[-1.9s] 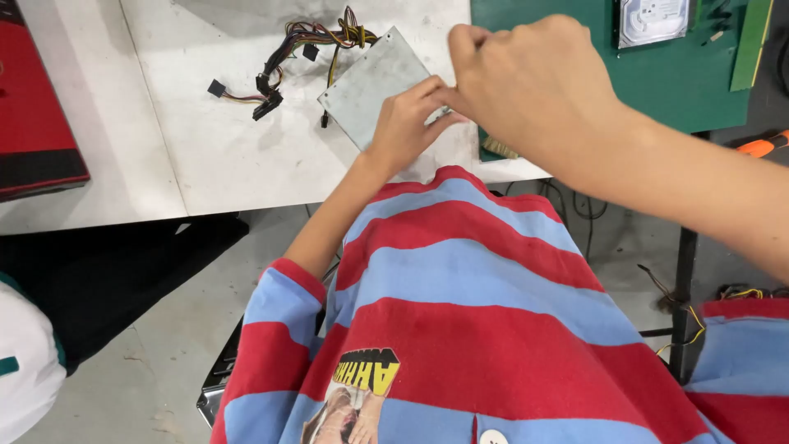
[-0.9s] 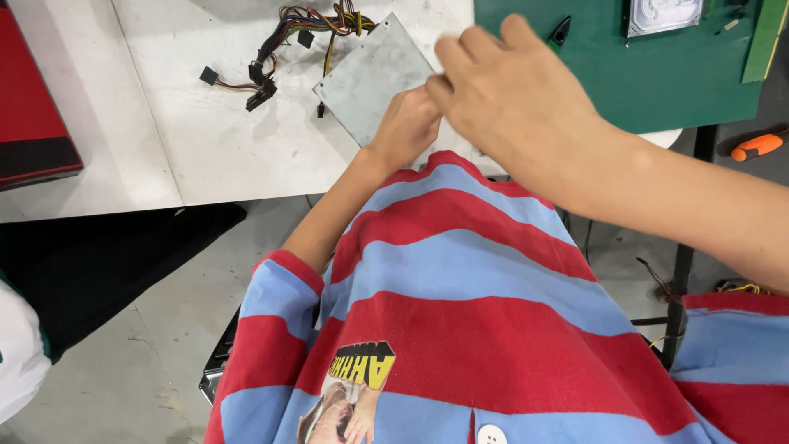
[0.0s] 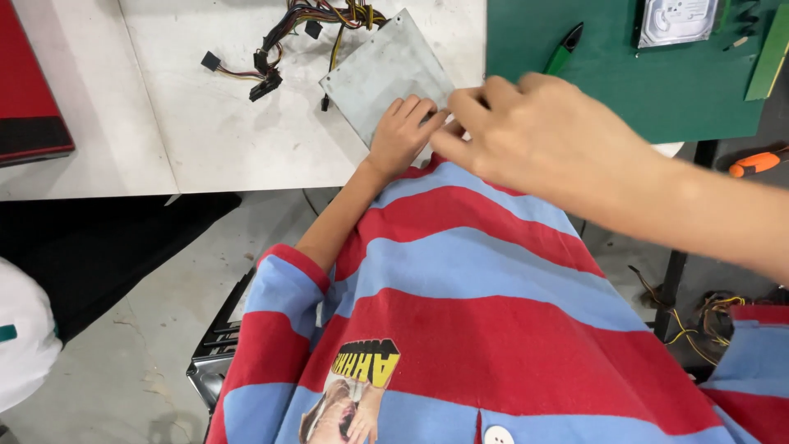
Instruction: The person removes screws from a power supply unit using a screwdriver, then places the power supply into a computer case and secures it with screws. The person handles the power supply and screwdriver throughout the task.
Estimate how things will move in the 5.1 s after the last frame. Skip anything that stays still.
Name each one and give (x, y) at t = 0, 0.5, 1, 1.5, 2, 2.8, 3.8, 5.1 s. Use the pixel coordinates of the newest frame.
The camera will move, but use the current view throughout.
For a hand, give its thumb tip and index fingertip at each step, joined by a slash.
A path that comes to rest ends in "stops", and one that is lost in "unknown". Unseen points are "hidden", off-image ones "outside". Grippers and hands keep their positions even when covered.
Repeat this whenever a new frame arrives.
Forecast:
long screwdriver with orange and black handle: hidden (535, 49) (586, 132) (634, 169) (593, 155) (555, 112) (554, 105) (560, 99)
left hand: (435, 110)/(444, 112) (448, 116)/(453, 111) (442, 118)/(456, 104) (444, 118)/(459, 105) (446, 116)/(442, 105) (443, 113)/(450, 109) (437, 116)/(447, 108) (484, 136)/(489, 131)
right hand: (495, 123)/(473, 137) (541, 86)/(589, 104) (601, 196)/(596, 174) (621, 210)/(622, 200) (591, 197)/(591, 191) (540, 143)/(557, 142) (638, 54)/(645, 54) (504, 140)/(527, 128)

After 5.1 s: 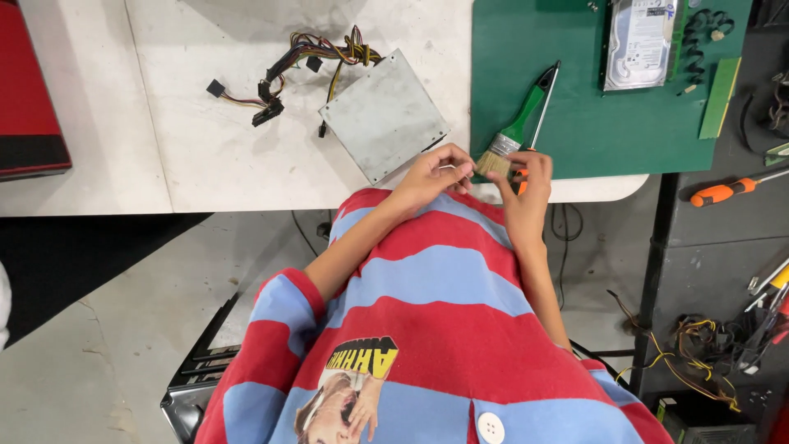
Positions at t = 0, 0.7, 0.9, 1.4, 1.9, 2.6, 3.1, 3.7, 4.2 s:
long screwdriver with orange and black handle: (536, 136) (512, 184) (483, 204) (482, 197) (475, 190) (475, 188) (479, 205) (478, 207) (488, 182)
small screw: hidden hidden (379, 114) (371, 100) (370, 89) (362, 90) (361, 109) (357, 116) (397, 128)
left hand: (470, 166)/(475, 162) (382, 107)/(389, 93) (374, 106)/(380, 94) (372, 107)/(380, 96) (368, 97)/(377, 84) (358, 95)/(370, 83) (357, 112)/(368, 111) (358, 124)/(369, 120) (334, 142)/(322, 118)
right hand: (488, 170)/(509, 160) (509, 230)/(528, 207) (489, 243)/(512, 223) (492, 237)/(513, 223) (484, 227)/(505, 212) (485, 228)/(504, 208) (499, 251)/(508, 228) (492, 248)/(510, 223) (512, 217)/(517, 196)

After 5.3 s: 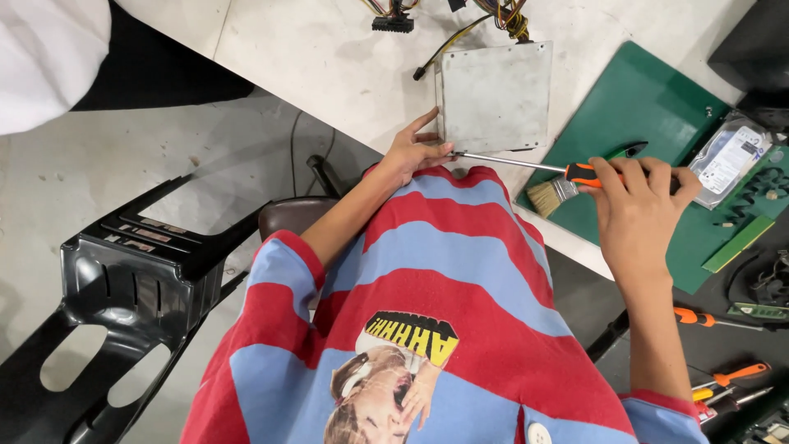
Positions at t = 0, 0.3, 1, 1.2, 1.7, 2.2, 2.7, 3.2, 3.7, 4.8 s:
long screwdriver with orange and black handle: (555, 169) (545, 161) (514, 139) (515, 133) (503, 142) (502, 141) (510, 152) (517, 161) (520, 149) (543, 163)
left hand: (452, 148)/(439, 110) (452, 149)/(439, 111) (448, 149)/(438, 115) (448, 150)/(437, 116) (449, 148)/(439, 117) (451, 148)/(440, 117) (449, 148)/(440, 116) (449, 151)/(441, 120) (457, 147)/(448, 116) (465, 138)/(478, 48)
right hand: (600, 171)/(597, 165) (592, 154)/(578, 149) (620, 144)/(527, 112) (604, 131)/(544, 111) (587, 148)/(517, 144) (579, 127)/(527, 133) (520, 143)/(491, 130) (527, 184)/(563, 142) (527, 174)/(566, 131) (564, 181)/(592, 188)

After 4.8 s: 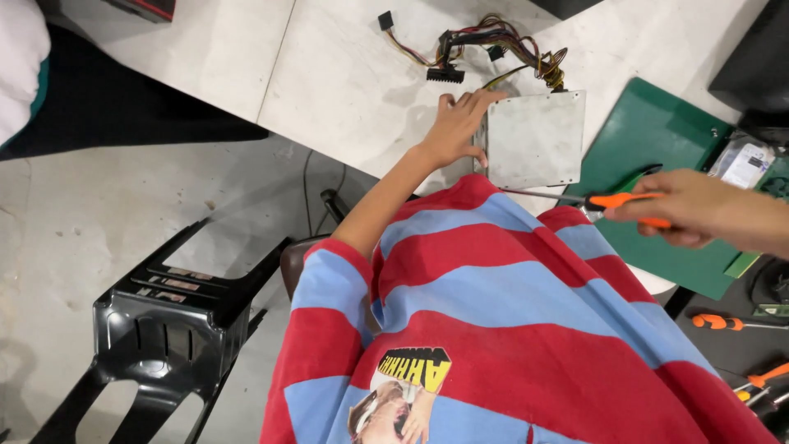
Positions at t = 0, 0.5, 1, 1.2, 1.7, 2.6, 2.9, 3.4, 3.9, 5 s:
gray power supply unit with cables: (534, 139) (545, 132) (545, 140) (552, 141) (572, 156) (571, 164) (578, 162) (587, 162) (578, 168) (587, 163)
long screwdriver with orange and black handle: (584, 200) (604, 223) (612, 233) (619, 232) (579, 230) (596, 219) (592, 221) (602, 223) (591, 241) (615, 213)
left hand: (496, 175)/(503, 97) (503, 179)/(513, 118) (518, 227)/(543, 181) (514, 205)/(531, 183) (549, 214)/(550, 209) (544, 212)/(549, 215) (541, 207)/(546, 215) (540, 212)/(548, 219) (497, 216)/(547, 167) (514, 202)/(555, 160)
right hand: (608, 216)/(634, 220) (623, 246)/(658, 249) (644, 233)/(633, 239) (654, 248)/(635, 227) (592, 240)/(598, 242) (604, 229)/(654, 228) (640, 217)/(627, 227) (598, 237)/(661, 227) (614, 267)/(611, 266) (648, 222)/(664, 223)

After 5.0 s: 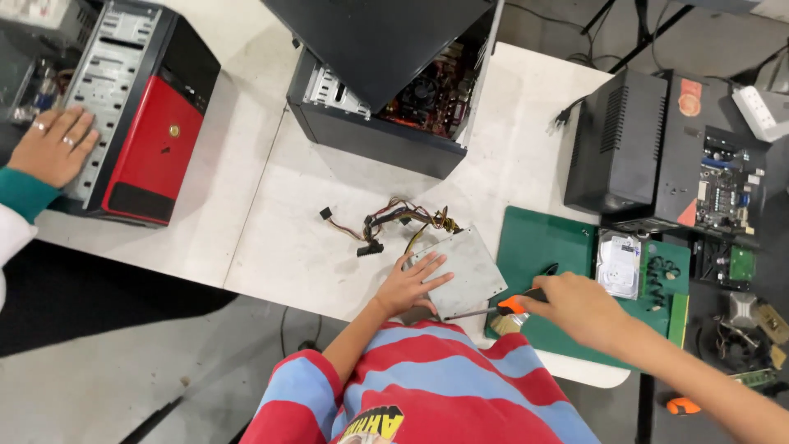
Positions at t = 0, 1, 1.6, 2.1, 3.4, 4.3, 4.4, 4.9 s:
gray power supply unit with cables: (459, 274) (463, 263) (460, 260) (461, 261) (462, 256) (462, 256) (462, 256) (470, 263)
long screwdriver with orange and black handle: (499, 308) (500, 324) (510, 312) (504, 310) (510, 313) (527, 319) (530, 319) (542, 323)
left hand: (437, 315)/(455, 276) (463, 307)/(455, 265) (465, 306)/(454, 265) (464, 307)/(454, 266) (499, 314)/(511, 303) (469, 306)/(466, 306) (480, 312)/(481, 307) (451, 302)/(498, 244)
right hand: (520, 310)/(540, 309) (542, 345)/(506, 331) (516, 325)/(538, 298) (505, 309)/(528, 311) (504, 311)/(532, 305) (494, 271)/(510, 310) (488, 275)/(515, 302) (523, 328)/(520, 327)

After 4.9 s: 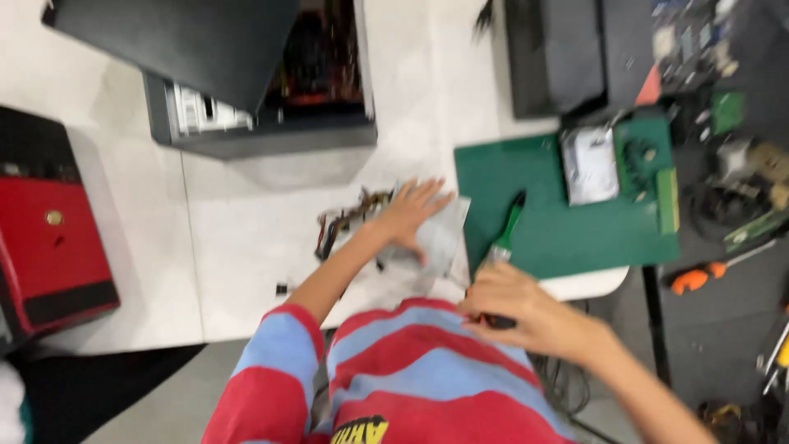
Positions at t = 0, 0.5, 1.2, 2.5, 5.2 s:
gray power supply unit with cables: (425, 232) (420, 237) (400, 245) (401, 229) (406, 241)
long screwdriver with orange and black handle: (483, 313) (495, 279) (482, 303) (426, 304) (486, 279)
left hand: (424, 271)/(453, 195) (412, 263)/(440, 193) (410, 262)/(392, 228) (421, 267)/(418, 235) unknown
right hand: (463, 328)/(464, 323) (506, 250)/(488, 253) (475, 305)/(475, 289) (409, 312)/(423, 262) (517, 287)/(500, 284)

